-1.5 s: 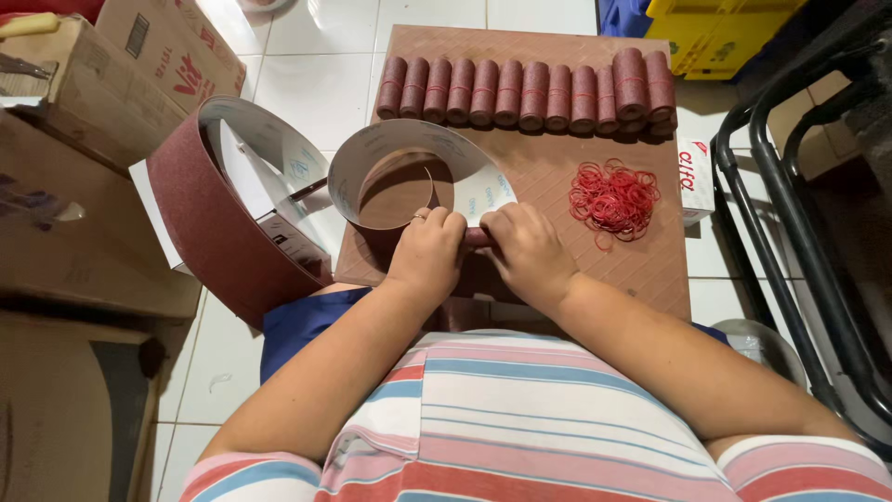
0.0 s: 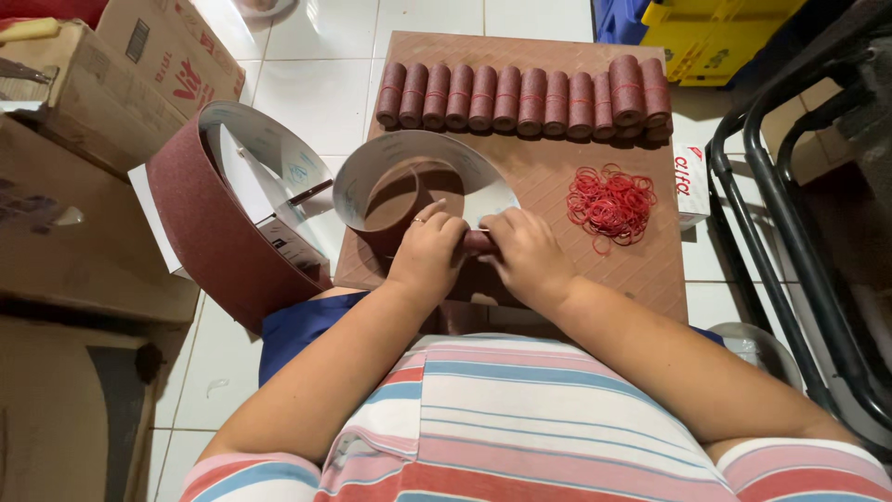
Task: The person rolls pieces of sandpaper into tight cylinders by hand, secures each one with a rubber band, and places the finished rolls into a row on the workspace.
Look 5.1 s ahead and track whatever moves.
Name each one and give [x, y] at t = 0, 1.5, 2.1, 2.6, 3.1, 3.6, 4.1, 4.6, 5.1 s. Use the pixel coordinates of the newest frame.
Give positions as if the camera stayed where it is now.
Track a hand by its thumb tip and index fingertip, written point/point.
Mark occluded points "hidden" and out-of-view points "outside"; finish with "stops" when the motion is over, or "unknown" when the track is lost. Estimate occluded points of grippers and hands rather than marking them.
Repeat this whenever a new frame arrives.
maroon sandpaper strip with white backing: [475, 237] [476, 223] [477, 233] [479, 243] [480, 254] [479, 255] [477, 250] [479, 234] [479, 239]
left hand: [472, 243]/[462, 231] [469, 225]/[458, 212] [476, 238]/[467, 225] [473, 272]/[471, 237] [475, 267]/[460, 257] [461, 273]/[454, 253] [462, 268]/[459, 246] [457, 253]/[456, 238] [466, 262]/[468, 239]
right hand: [484, 253]/[481, 225] [484, 235]/[497, 205] [483, 250]/[497, 225] [480, 258]/[492, 238] [474, 267]/[490, 253] [475, 280]/[483, 241] [476, 262]/[484, 246] [536, 218]/[511, 189] [506, 221]/[491, 218]

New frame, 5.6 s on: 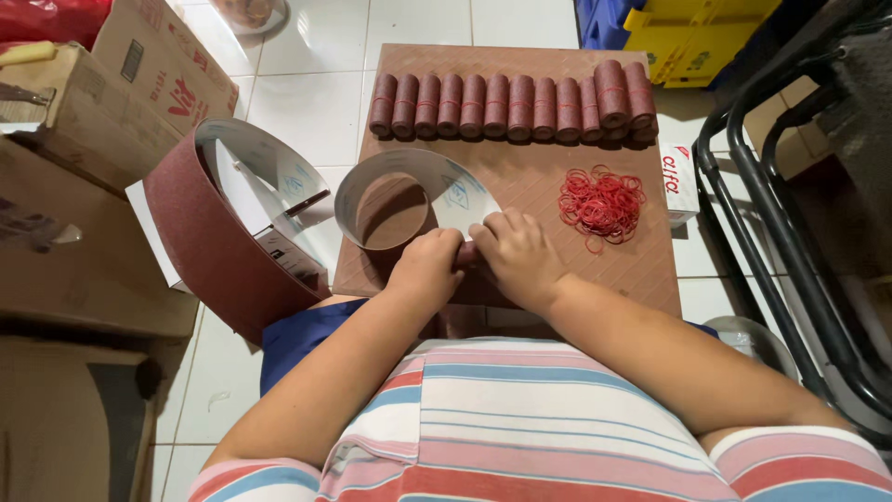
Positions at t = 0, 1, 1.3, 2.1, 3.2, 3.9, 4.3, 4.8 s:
maroon sandpaper strip with white backing: [467, 250] [466, 245] [468, 253] [468, 246] [474, 248] [474, 242] [486, 225] [488, 228]
left hand: [455, 270]/[456, 252] [444, 255]/[452, 254] [457, 260]/[451, 247] [462, 255]/[453, 251] [464, 249]/[462, 232] [461, 257]/[458, 219] [468, 236]/[450, 185] [481, 241]/[464, 197]
right hand: [475, 251]/[477, 236] [482, 258]/[475, 240] [487, 253]/[481, 243] [487, 248]/[485, 247] [493, 245]/[493, 244] [488, 254]/[488, 236] [476, 246]/[482, 229] [484, 253]/[486, 224]

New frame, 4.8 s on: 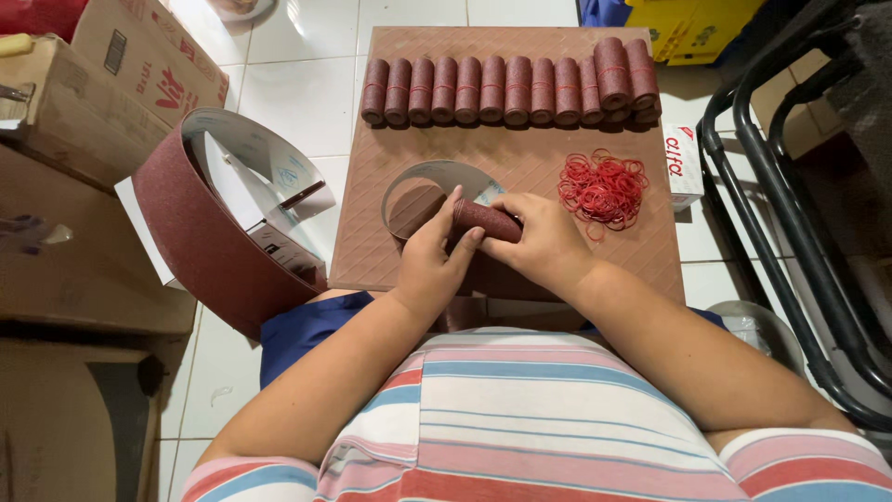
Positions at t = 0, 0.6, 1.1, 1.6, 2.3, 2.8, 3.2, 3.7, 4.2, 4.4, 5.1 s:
maroon sandpaper strip with white backing: [485, 219] [484, 220] [491, 240] [480, 248] [489, 253] [489, 247] [484, 247] [489, 245] [475, 239] [479, 242] [484, 244]
left hand: [477, 233]/[459, 187] [485, 258]/[464, 179] [474, 265]/[479, 230] [465, 264]/[461, 243] [466, 255]/[462, 246] [470, 228]/[469, 237] [462, 249]/[461, 243] [461, 240]/[463, 241] [460, 250]/[456, 234] [462, 258]/[458, 233] [464, 247]/[462, 238]
right hand: [481, 244]/[483, 214] [478, 239]/[485, 219] [477, 257]/[486, 244] [484, 288]/[481, 242] [489, 275]/[487, 249] [496, 263]/[489, 237] [489, 275]/[486, 236] [488, 264]/[492, 246] [497, 237]/[488, 226] [491, 251]/[487, 231] [489, 262]/[485, 239]

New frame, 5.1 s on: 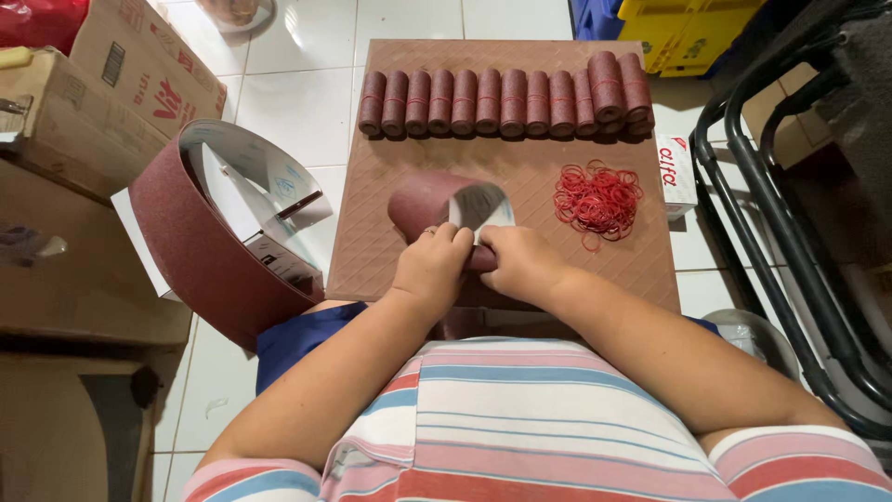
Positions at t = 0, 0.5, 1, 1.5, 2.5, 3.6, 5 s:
maroon sandpaper strip with white backing: [481, 255] [475, 248] [482, 242] [487, 240] [479, 241] [487, 238] [479, 239]
left hand: [461, 258]/[459, 250] [462, 264]/[458, 245] [453, 227]/[460, 235] [468, 227]/[469, 233] [462, 249]/[463, 225] [465, 226]/[463, 232] [461, 249]/[464, 226]
right hand: [485, 273]/[482, 251] [497, 244]/[491, 240] [490, 261]/[482, 233] [491, 256]/[495, 241] [498, 248]/[495, 232] [487, 257]/[493, 234] [494, 257]/[488, 229]

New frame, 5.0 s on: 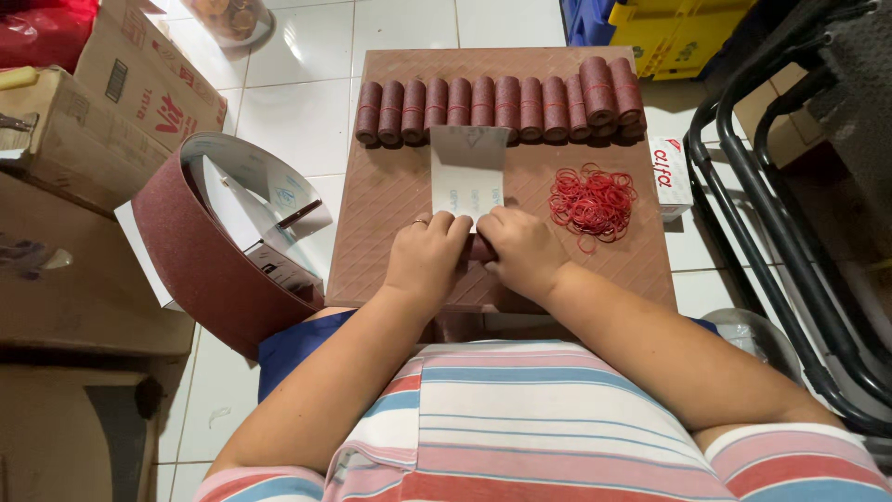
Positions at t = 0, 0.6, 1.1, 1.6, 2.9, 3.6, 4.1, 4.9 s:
left hand: [458, 253]/[460, 230] [452, 265]/[452, 242] [458, 248]/[456, 243] [456, 247]/[453, 239] [462, 240]/[461, 232] [464, 238]/[461, 231] [461, 241]/[457, 236] [463, 234]/[462, 224]
right hand: [491, 260]/[484, 233] [487, 251]/[479, 234] [480, 270]/[478, 234] [484, 263]/[484, 237] [481, 247]/[484, 229] [465, 264]/[479, 229] stops

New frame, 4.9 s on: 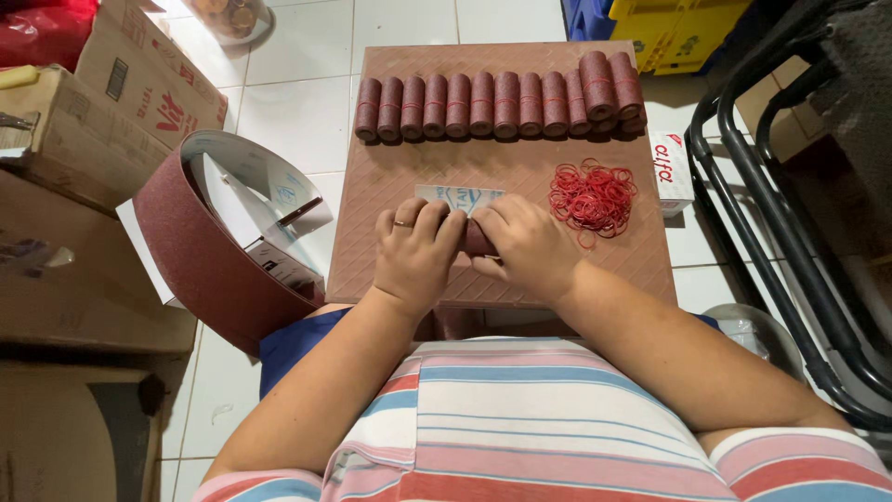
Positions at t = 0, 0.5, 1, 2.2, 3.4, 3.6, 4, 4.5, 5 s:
maroon sandpaper strip with white backing: [474, 236] [472, 234] [476, 240] [484, 198] hidden hidden [468, 200] [453, 198] [466, 197]
left hand: [460, 228]/[458, 218] [463, 229]/[459, 218] [466, 238]/[463, 222] [512, 212]/[500, 176] [418, 179]/[426, 141] [414, 177]/[443, 158] [496, 212]/[481, 198] [472, 185]/[469, 191] [457, 197]/[467, 195]
right hand: [468, 257]/[476, 218] [466, 256]/[473, 217] [475, 260]/[480, 227] [475, 226]/[478, 196] [414, 193]/[432, 163] [416, 186]/[430, 162] [457, 146]/[458, 130] [459, 241]/[466, 180] [464, 240]/[472, 190]

